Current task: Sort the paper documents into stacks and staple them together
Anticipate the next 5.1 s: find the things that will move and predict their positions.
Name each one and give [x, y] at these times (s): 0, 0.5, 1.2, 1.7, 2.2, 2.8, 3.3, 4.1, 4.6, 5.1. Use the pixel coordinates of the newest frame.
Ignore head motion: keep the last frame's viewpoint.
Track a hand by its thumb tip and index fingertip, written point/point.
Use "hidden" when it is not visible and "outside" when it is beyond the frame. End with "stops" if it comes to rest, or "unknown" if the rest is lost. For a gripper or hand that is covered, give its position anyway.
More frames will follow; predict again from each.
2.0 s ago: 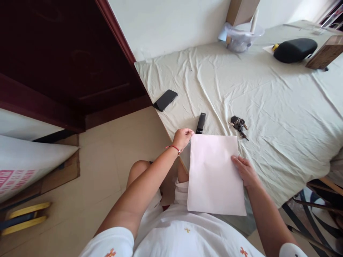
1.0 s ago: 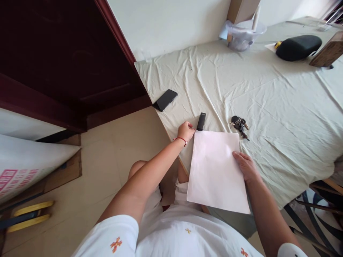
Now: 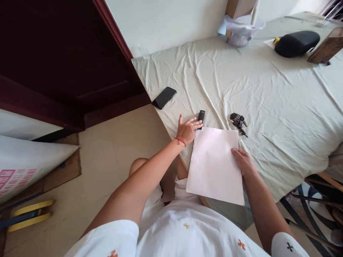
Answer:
stack of white paper documents: [215, 164] [218, 181] [208, 190] [207, 191] [208, 187] [208, 185] [204, 188] [204, 189] [205, 191] [204, 192]
left hand: [195, 128]/[205, 128] [181, 160]/[185, 161] [193, 201]/[196, 197] [192, 201]/[195, 198] [186, 193]/[192, 187] [185, 191]/[193, 191] [179, 192]/[184, 191] [189, 206]/[192, 196] [190, 208]/[191, 196] [183, 203]/[187, 196]
right hand: [230, 150]/[227, 150] [237, 170]/[232, 168] [229, 182]/[229, 181] [224, 183]/[226, 183] [228, 182]/[235, 191] [229, 182]/[236, 193] [229, 180]/[228, 184] [257, 183]/[255, 181] [254, 181]/[253, 178] unknown

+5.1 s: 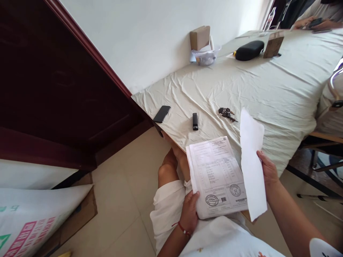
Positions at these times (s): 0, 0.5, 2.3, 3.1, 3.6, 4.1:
stack of white paper documents: [217, 176] [221, 173] [220, 174] [220, 173] [225, 173] [224, 172]

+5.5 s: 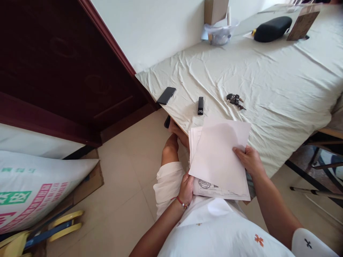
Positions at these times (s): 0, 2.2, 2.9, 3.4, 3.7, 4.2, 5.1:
stack of white paper documents: [220, 159] [227, 157] [222, 155] [222, 158] [225, 159] [221, 160] [217, 159]
left hand: [196, 172]/[198, 165] [197, 172]/[201, 167] [196, 171]/[199, 169] [198, 173]/[201, 173] [197, 170]/[201, 169] [192, 163]/[198, 163] [197, 162]/[203, 162]
right hand: [233, 149]/[234, 151] [258, 147]/[259, 147] [235, 146]/[237, 148] [238, 146]/[239, 147] [247, 145]/[246, 147] [234, 145]/[234, 150] [207, 125]/[204, 124]

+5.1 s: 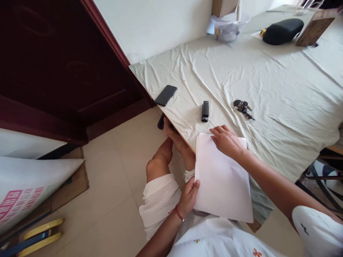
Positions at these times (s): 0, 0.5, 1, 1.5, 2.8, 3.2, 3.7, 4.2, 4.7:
left hand: [201, 179]/[206, 177] [200, 178]/[206, 178] [198, 176]/[201, 173] [199, 175]/[204, 172] stops
right hand: [212, 136]/[209, 134] [209, 134]/[207, 136] [206, 136]/[204, 138] [210, 136]/[207, 138] [214, 137]/[213, 140] [214, 137]/[211, 137] [208, 136]/[205, 137] [208, 136]/[206, 137] [205, 135]/[203, 138]

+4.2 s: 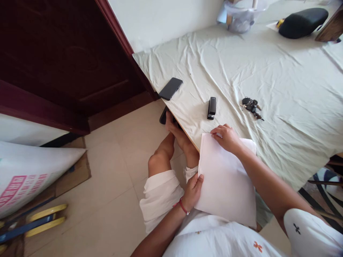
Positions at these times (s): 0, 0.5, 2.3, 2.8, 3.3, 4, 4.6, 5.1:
stack of white paper documents: [227, 178] [226, 178] [260, 143] [242, 142] [243, 144] [256, 143] [261, 151] [276, 162]
left hand: [204, 174]/[209, 173] [205, 175]/[208, 171] [209, 156]/[201, 147] [204, 139]/[201, 129] [209, 144]/[208, 137] [219, 144]/[220, 137] [241, 147]/[239, 146] [237, 155]/[235, 146]
right hand: [214, 134]/[210, 135] [210, 134]/[207, 136] [267, 169]/[265, 161] [258, 160]/[254, 150] [262, 154]/[256, 150] [257, 166]/[255, 161] [280, 176]/[272, 168] [267, 159]/[258, 151]

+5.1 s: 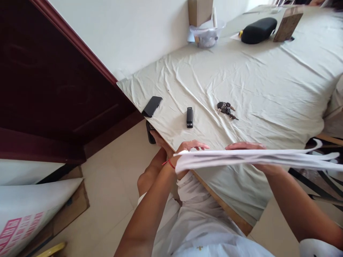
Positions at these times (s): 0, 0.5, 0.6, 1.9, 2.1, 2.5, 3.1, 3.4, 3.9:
stack of white paper documents: [244, 158] [236, 144] [231, 137] [221, 181] [223, 186] [221, 186] [212, 167] [210, 158] [212, 156]
left hand: [207, 159]/[209, 150] [205, 152]/[202, 146] [205, 155]/[206, 149] [202, 153]/[208, 156] [206, 157]/[212, 160] [205, 158]/[210, 159] [195, 146]/[192, 147] [194, 147]/[191, 148] [181, 132]/[186, 120]
right hand: [238, 158]/[232, 150] [234, 150]/[232, 144] [235, 147]/[233, 141] [245, 147]/[244, 138] [224, 143]/[217, 135] [206, 144]/[206, 149] [198, 128]/[197, 131] [196, 123]/[196, 126] [198, 121]/[198, 125]

